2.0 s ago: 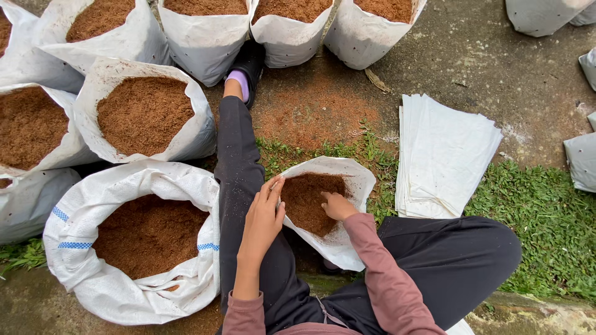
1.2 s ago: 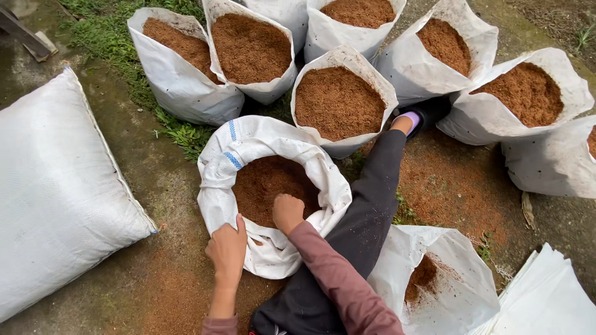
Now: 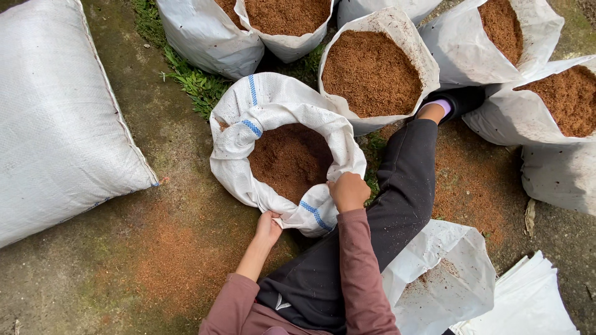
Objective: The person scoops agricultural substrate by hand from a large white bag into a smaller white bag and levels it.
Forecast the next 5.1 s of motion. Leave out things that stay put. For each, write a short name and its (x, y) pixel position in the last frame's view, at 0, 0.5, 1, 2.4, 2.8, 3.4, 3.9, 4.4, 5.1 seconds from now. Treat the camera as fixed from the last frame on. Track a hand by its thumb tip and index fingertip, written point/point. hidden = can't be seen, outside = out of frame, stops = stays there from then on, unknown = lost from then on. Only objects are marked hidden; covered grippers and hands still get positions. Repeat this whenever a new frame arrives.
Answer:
double handful of brown substrate: hidden hidden hidden hidden hidden hidden hidden (287, 169) (286, 155)
left hand: (278, 220)/(282, 211) (285, 140)/(270, 132) (273, 111)/(267, 109) (287, 157)/(283, 132) (286, 172)/(282, 159) (285, 173)/(281, 158) (290, 168)/(280, 161) (282, 159)/(263, 166) (272, 154)/(252, 160)
right hand: (334, 184)/(343, 193) (300, 126)/(306, 129) (285, 135)/(302, 124) (298, 173)/(329, 170) (288, 182)/(310, 187) (303, 177)/(316, 193) (303, 173)/(307, 189) (296, 161)/(304, 173) (291, 152)/(300, 148)

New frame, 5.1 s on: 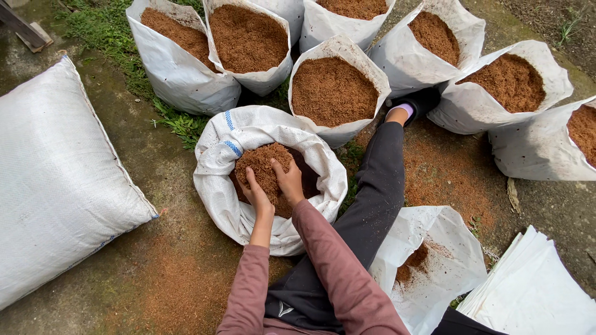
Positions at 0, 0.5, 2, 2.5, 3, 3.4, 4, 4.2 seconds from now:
double handful of brown substrate: (264, 167) (261, 166) (423, 259) hidden hidden hidden hidden hidden
left hand: (249, 165)/(236, 177) (247, 167)/(233, 176) (414, 259)/(401, 231) (399, 263)/(394, 244) (404, 254)/(406, 237) (446, 256)/(444, 247) (434, 253)/(421, 238) (406, 243)/(418, 245)
right hand: (269, 164)/(277, 161) (266, 160)/(276, 156) (428, 267)/(439, 276) (428, 266)/(430, 273) (433, 278)/(451, 279) (408, 262)/(432, 276) (375, 257)/(376, 244) (382, 270)/(381, 257)

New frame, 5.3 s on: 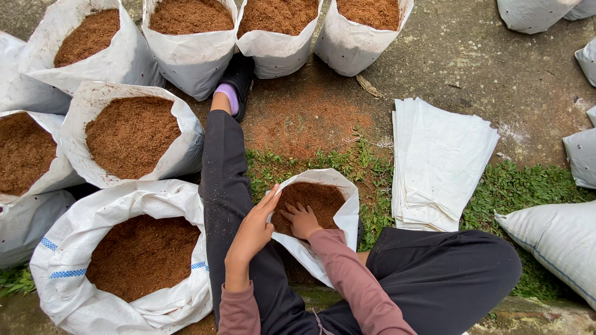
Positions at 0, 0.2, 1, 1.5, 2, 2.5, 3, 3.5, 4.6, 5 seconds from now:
small white plastic grow bag: (314, 219) (316, 222) (317, 210) (322, 194) (319, 194) (329, 168) (334, 171) (330, 180) (327, 184) (316, 173)
left hand: (266, 231)/(284, 194) (268, 229)/(283, 191) (268, 211)/(281, 176) (274, 194)/(285, 158) (295, 204)/(272, 186) (284, 191)/(288, 159) (279, 198)/(283, 160) (281, 205)/(287, 165) (297, 200)/(293, 180) (133, 242)/(119, 211)
right hand: (293, 229)/(282, 216) (309, 219)/(303, 205) (374, 196)/(364, 180) (377, 180)/(372, 167) (369, 199)/(367, 179) (384, 169)/(382, 147) (390, 170)/(389, 145) (350, 182)/(337, 184) (326, 181)/(319, 168) (357, 160)/(342, 140)

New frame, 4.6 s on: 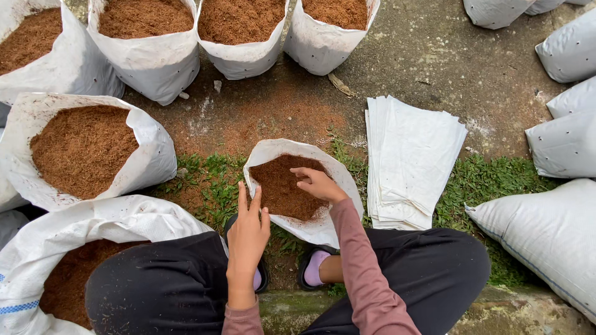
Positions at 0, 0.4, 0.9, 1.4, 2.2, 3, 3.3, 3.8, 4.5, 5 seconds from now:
large white woven sack with blue stripes: (79, 270) (79, 270) (79, 270) (108, 283) (109, 277) (127, 255) (127, 256) (77, 289) stops
small white plastic grow bag: (300, 191) (290, 179) stops
left hand: (266, 214)/(261, 192) (71, 286)/(50, 255) outside/(97, 320) (27, 333)/outside (38, 309)/(54, 294) (167, 311)/(173, 298) (178, 310)/(179, 291) outside (98, 252)/(76, 260) (82, 240)/(74, 243)
right hand: (299, 189)/(291, 175) (325, 170)/(310, 149) (75, 234)/(66, 234) (166, 227)/(169, 206) (120, 230)/(143, 211) (205, 243)/(213, 237) (210, 249)/(218, 234) (125, 258)/(117, 256) (127, 233)/(140, 226) (152, 242)/(151, 224)

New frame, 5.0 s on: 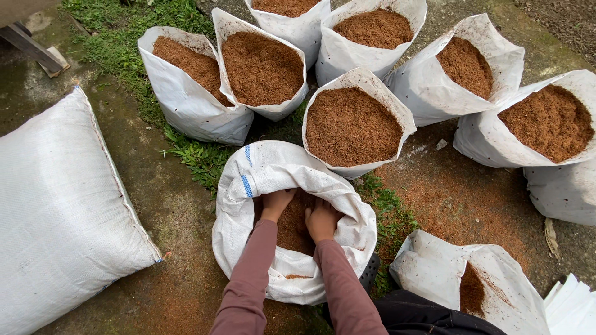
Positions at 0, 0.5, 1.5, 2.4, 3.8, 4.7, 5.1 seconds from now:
double handful of brown substrate: hidden hidden hidden (279, 222) (320, 175) (545, 293) (480, 307)
left hand: (302, 182)/(287, 174) (291, 198)/(276, 189) (291, 223)/(282, 210) (271, 218)/(254, 221) (322, 159)/(292, 154) (557, 289)/(489, 241) (494, 294)/(449, 264)
right hand: (309, 212)/(320, 199) (311, 207)/(317, 215) (305, 227)/(322, 233) (275, 216)/(292, 197) (324, 168)/(346, 156) (583, 311)/(586, 293) (500, 319)/(508, 318)

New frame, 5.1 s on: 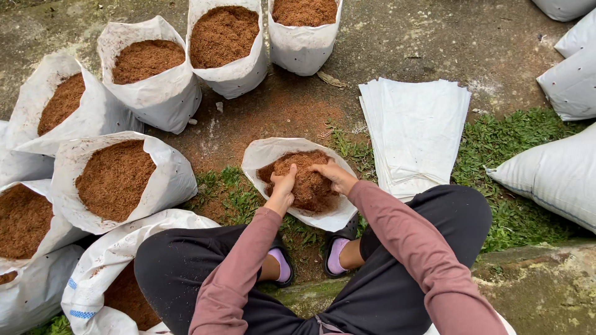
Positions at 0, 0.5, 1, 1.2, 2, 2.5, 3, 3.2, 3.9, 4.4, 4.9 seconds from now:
left hand: (298, 165)/(275, 176) (311, 201)/(307, 205) (303, 225)/(298, 229) (303, 209)/(295, 219) (297, 240)/(287, 219) (274, 217)/(277, 223) (277, 220)/(278, 225) (289, 223)/(277, 220) (257, 210)/(269, 185) (256, 215)/(259, 176) (263, 221)/(272, 180)
right hand: (308, 175)/(325, 165) (326, 180)/(336, 173) (309, 190)/(311, 169) (305, 217)/(298, 199) (318, 222)/(300, 197) (322, 187)/(314, 176) (314, 199)/(315, 195) (291, 191)/(290, 169) (308, 184)/(309, 174) (367, 166)/(371, 166) (349, 169)/(355, 157)

